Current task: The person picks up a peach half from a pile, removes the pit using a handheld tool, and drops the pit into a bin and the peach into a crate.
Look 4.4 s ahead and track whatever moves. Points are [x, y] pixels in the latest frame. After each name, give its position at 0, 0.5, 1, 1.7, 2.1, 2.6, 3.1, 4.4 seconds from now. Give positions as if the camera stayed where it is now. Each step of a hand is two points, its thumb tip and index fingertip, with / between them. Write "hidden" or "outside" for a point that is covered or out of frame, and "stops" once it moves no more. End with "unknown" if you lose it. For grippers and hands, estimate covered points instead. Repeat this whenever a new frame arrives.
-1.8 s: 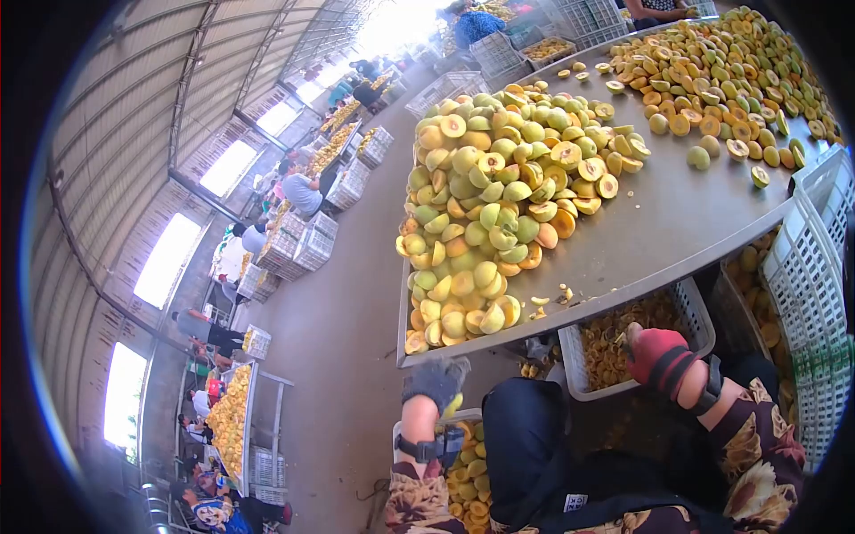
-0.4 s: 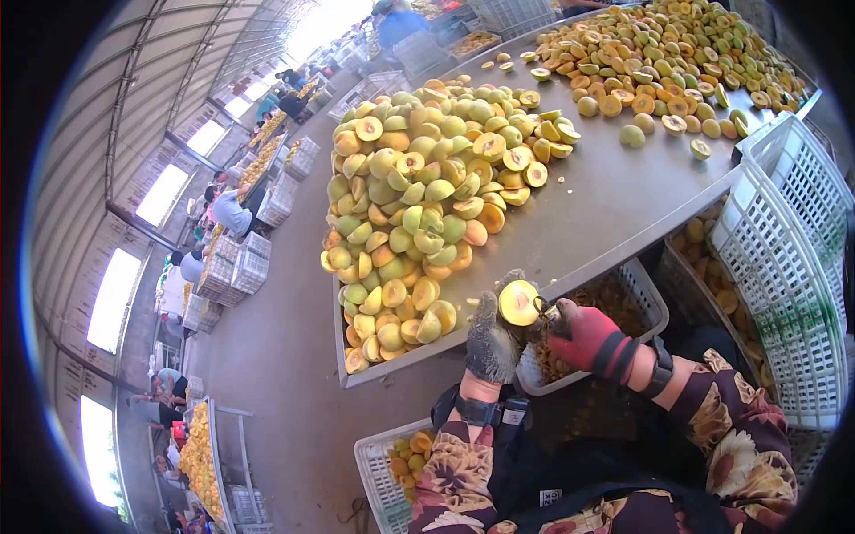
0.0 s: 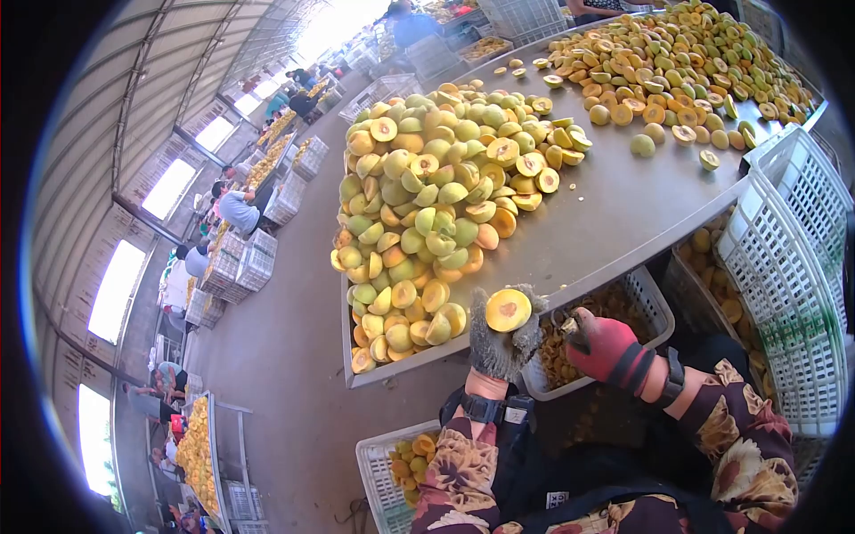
metal pitting tool: [559, 313] [562, 313] [555, 321] [549, 328] [549, 327] [553, 336] stops
yellow peach half: [508, 310] [539, 309] [546, 318] stops
peach pit: [508, 310] [541, 311] [549, 319] [544, 321] [544, 319] hidden hidden hidden
left hand: [477, 294]/[525, 288] [513, 294]/[544, 288] [561, 320]/[555, 300] [505, 295]/[542, 295] [526, 301]/[541, 298] [530, 300]/[548, 302] [549, 313]/[549, 306] [529, 300]/[546, 301]

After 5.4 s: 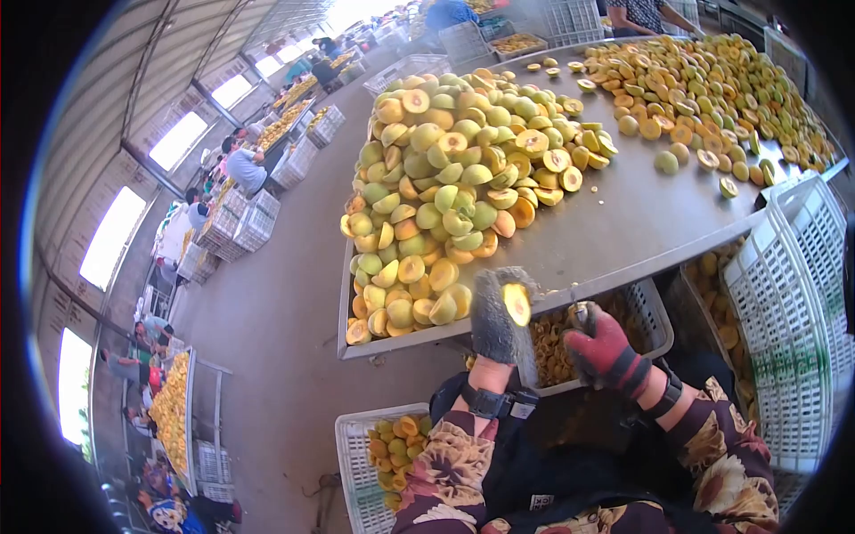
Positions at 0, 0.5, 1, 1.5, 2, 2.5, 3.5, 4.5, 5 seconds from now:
metal pitting tool: [578, 312] [595, 279] [575, 300] [568, 313] [565, 331] [565, 333] [574, 323] [614, 325] [606, 330]
yellow peach half: [516, 303] [555, 294] [551, 298] [557, 309] [560, 316] [557, 317] [545, 321] [568, 327] [382, 424]
peach pit: [518, 303] [558, 294] [555, 298] [562, 307] [562, 319] [560, 321] [567, 316] hidden hidden
left hand: [508, 282]/[520, 277] [525, 285]/[554, 276] [532, 281]/[554, 271] [562, 303]/[561, 287] [572, 310]/[567, 295] [569, 308]/[563, 300] [560, 305]/[553, 297] [589, 325]/[576, 301] [380, 376]/[379, 374]
right hand: [565, 336]/[567, 321] [579, 305]/[580, 292] [576, 330]/[588, 296] [570, 339]/[582, 307] [557, 356]/[556, 353] [564, 356]/[568, 372] [575, 354]/[588, 329] [619, 344]/[626, 332] [613, 349]/[621, 333]

